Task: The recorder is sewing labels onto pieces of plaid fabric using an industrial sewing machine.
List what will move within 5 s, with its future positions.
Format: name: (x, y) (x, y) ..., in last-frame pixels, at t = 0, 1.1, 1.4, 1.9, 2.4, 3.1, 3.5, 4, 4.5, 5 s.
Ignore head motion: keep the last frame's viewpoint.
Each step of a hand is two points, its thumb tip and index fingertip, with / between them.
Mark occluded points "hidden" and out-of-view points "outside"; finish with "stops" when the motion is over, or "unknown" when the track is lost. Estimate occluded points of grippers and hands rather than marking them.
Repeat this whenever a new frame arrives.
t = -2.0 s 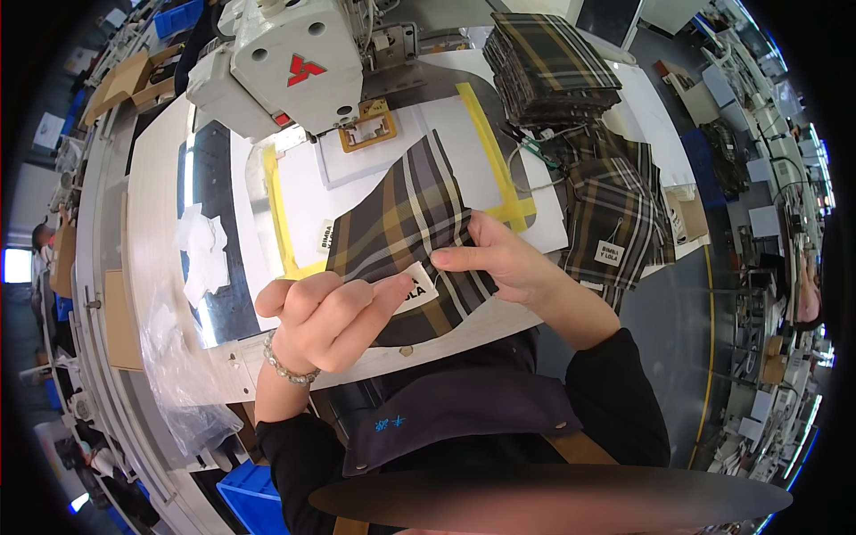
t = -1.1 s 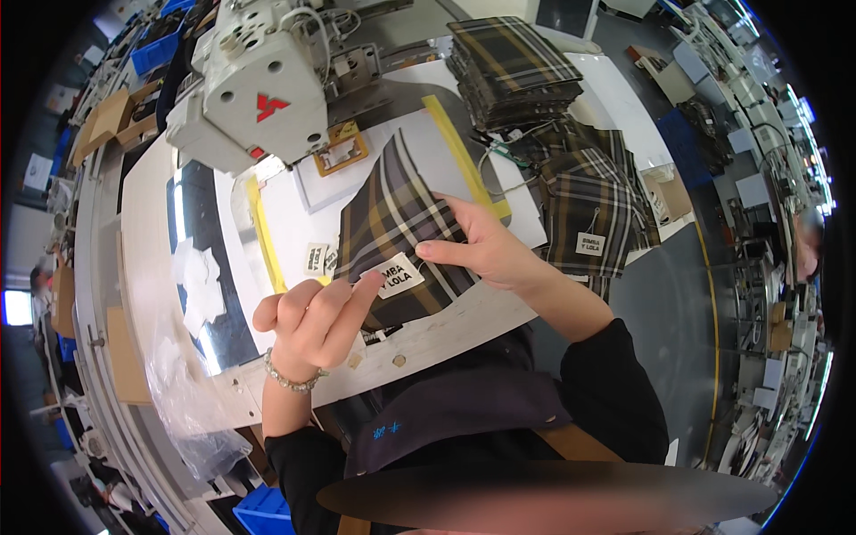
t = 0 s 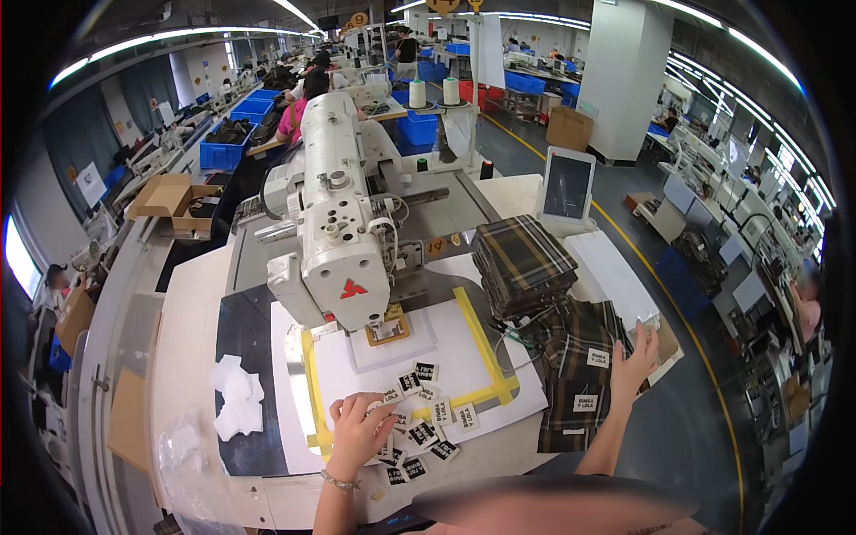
black and white brand label: (397, 475) (415, 466) (414, 462) (415, 465) (418, 460) (407, 464) (421, 476) (432, 505) (422, 470) hidden
black and white brand label: (444, 449) (444, 449) (444, 449) (447, 449) (440, 450) (426, 460) (426, 473) hidden hidden hidden
left hand: (392, 419)/(393, 409) (415, 483)/(402, 458) (408, 477)/(406, 456) (409, 480)/(414, 462) (412, 481)/(416, 464) (417, 491)/(418, 472) (432, 501)/(426, 474) (427, 518)/(442, 499) (408, 479)/(414, 468) (405, 429)/(392, 396)
right hand: (619, 344)/(637, 324) (443, 419)/(436, 389) (446, 432)/(436, 406) (465, 468)/(452, 464) (457, 468)/(437, 461) (453, 461)/(440, 449) (449, 483)/(433, 473) (450, 480)/(437, 474) (453, 462)/(445, 455) (552, 386)/(561, 368)

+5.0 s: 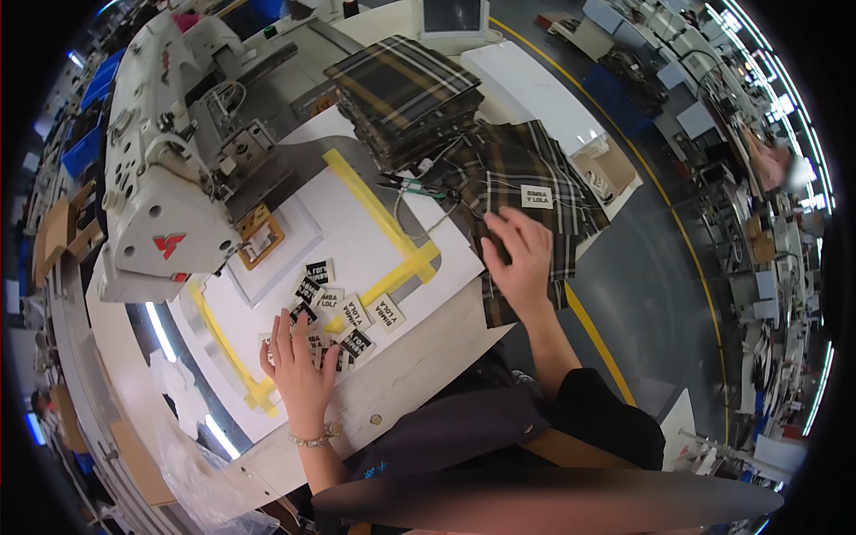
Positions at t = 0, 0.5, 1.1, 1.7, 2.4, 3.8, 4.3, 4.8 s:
plaid fabric piece with sewn label: (519, 174) (508, 177) (513, 242) (508, 248) (505, 250) (543, 185) (534, 193) (534, 193)
plaid fabric piece with sewn label: (515, 247) (515, 247) (515, 247) (515, 247) (515, 247) (515, 247) (515, 247) (522, 282)
left hand: (332, 346)/(302, 316) (320, 342)/(313, 318) (306, 338)/(303, 323) (310, 344)/(306, 330) (312, 345)/(308, 330) (310, 345)/(307, 331) (310, 346)/(306, 333) (318, 351)/(315, 338)
right hand: (486, 245)/(492, 222) (537, 236)/(541, 195) (541, 304)/(535, 278) (543, 259)/(557, 244) (528, 264)/(546, 250) (572, 171)/(579, 158) (569, 262)/(582, 249) (548, 288)/(563, 279)

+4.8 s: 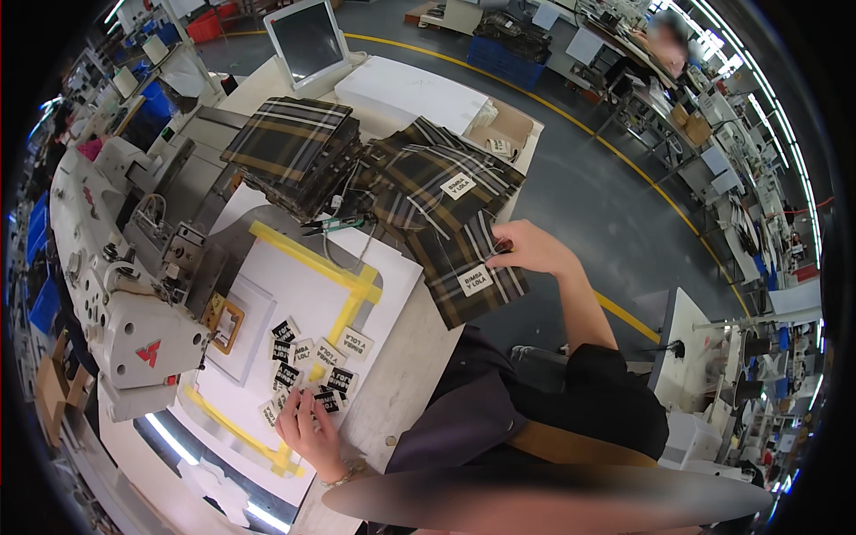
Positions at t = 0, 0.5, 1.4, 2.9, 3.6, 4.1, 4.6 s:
plaid fabric piece with sewn label: (463, 265) (429, 155) (427, 186) stops
white backing sheet: hidden hidden hidden (226, 485) (323, 453) (336, 495) (328, 496)
small bunch of white backing sheets: hidden hidden hidden (224, 477) (324, 441) (335, 483) (320, 476)
left hand: (314, 403)/(306, 392) (323, 422)/(315, 412) (374, 451)/(352, 444) (241, 482)/(231, 490) (336, 452)/(277, 458) (349, 488)/(315, 492) (328, 491)/(304, 488)
right hand: (489, 260)/(501, 246) (459, 139)/(445, 123) (349, 264)/(333, 249) (343, 334)/(325, 334) (340, 434)/(313, 423) (328, 474)/(329, 470) (312, 463)/(312, 460)

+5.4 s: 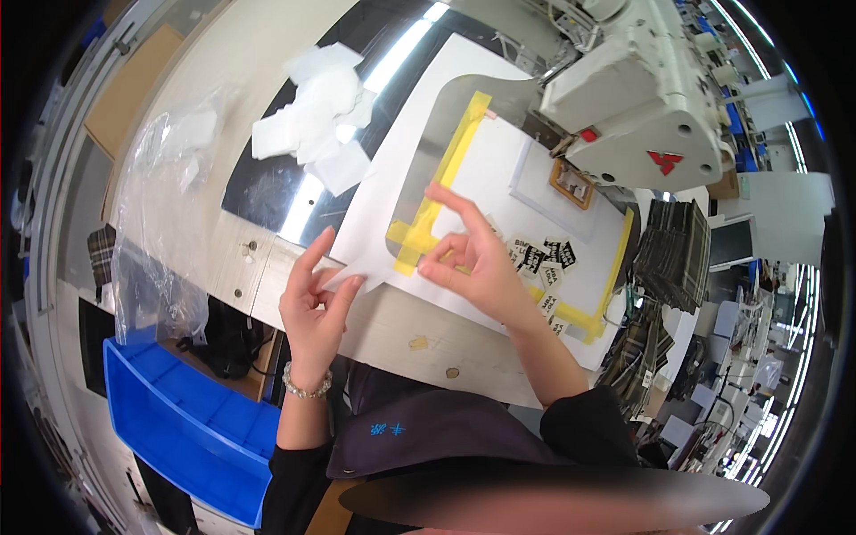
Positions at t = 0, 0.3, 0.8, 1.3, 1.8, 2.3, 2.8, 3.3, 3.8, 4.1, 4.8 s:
white backing sheet: (350, 280) (431, 301) (502, 328) (551, 244) (546, 214) (555, 211) (552, 207) stops
left hand: (356, 281)/(326, 230) (422, 302)/(404, 240) (468, 308)/(481, 301) (515, 242)/(529, 244) (507, 210)/(523, 208) (516, 229)/(531, 224) (523, 229)/(537, 216) stops
right hand: (428, 259)/(440, 189) (452, 310)/(452, 293) (508, 331)/(505, 325) (551, 261)/(555, 256) (549, 233)/(551, 227) (555, 240)/(556, 225) (543, 242)/(546, 227) (545, 243)/(548, 233) (539, 241)/(545, 226) stops

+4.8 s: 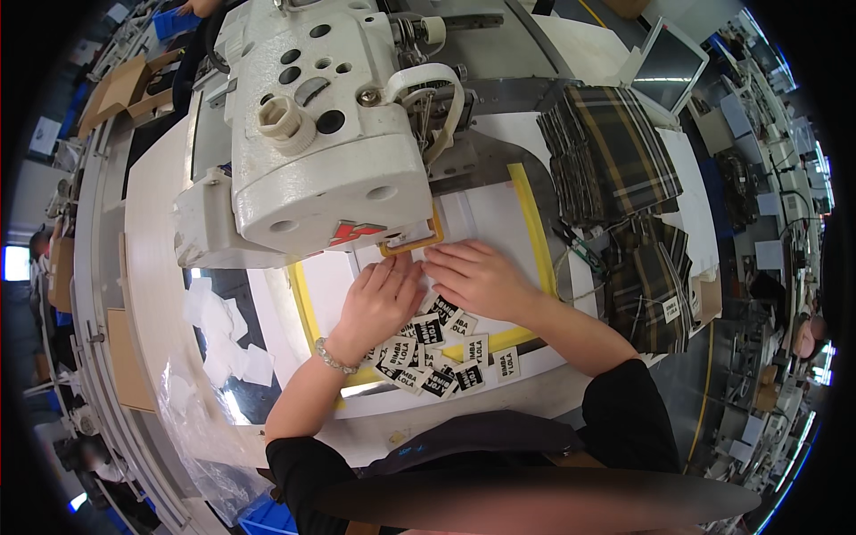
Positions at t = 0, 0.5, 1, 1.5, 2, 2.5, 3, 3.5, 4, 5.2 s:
white backing sheet: (415, 251) (413, 247) (412, 245) (416, 230) stops
left hand: (416, 288)/(414, 265) (416, 287)/(414, 263) (415, 291)/(417, 267) (421, 274)/(429, 224) (420, 269)/(434, 218) (422, 265)/(427, 219) (395, 312)/(404, 280) (407, 374)/(396, 347) (459, 344)/(468, 332) (603, 207)/(599, 168)
right hand: (438, 285)/(431, 266) (439, 284)/(432, 265) (440, 285)/(431, 265) (434, 282)/(425, 261) (434, 283)/(424, 262) (431, 275)/(421, 256) (477, 296)/(469, 281) (526, 325)/(528, 310) (544, 305)/(548, 296) (614, 264)/(632, 226)

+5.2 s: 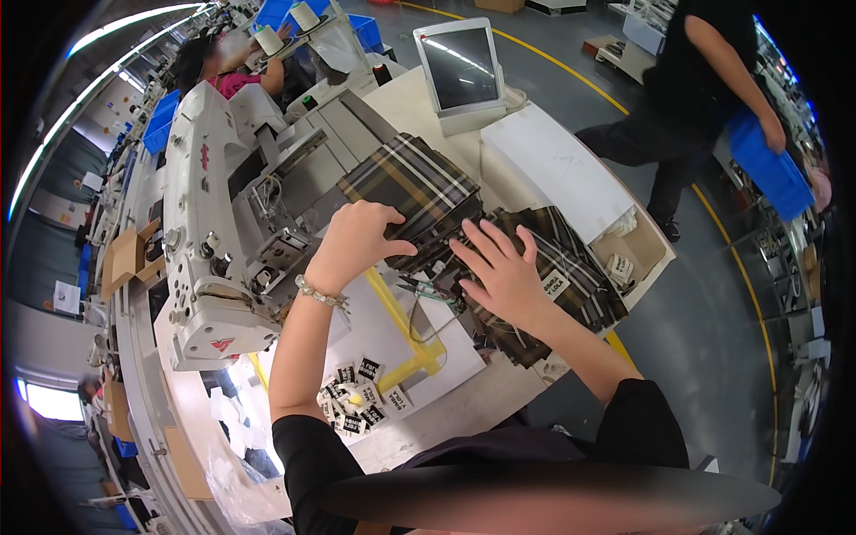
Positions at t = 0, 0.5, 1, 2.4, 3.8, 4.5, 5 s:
plaid fabric piece without label: (409, 187) (406, 184) (409, 183) (384, 205) (383, 301) (331, 303) (318, 317)
left hand: (408, 251)/(396, 220) (410, 249)/(395, 219) (416, 244)/(401, 223) (353, 258)/(351, 253) (354, 353)/(357, 337) (323, 358)/(323, 340) (313, 367)/(309, 349)
right hand: (465, 285)/(453, 247) (438, 277)/(421, 239) (440, 276)/(428, 235) (442, 229)/(440, 205) (436, 336)/(415, 318) (383, 309)/(364, 299) (370, 314)/(345, 308)

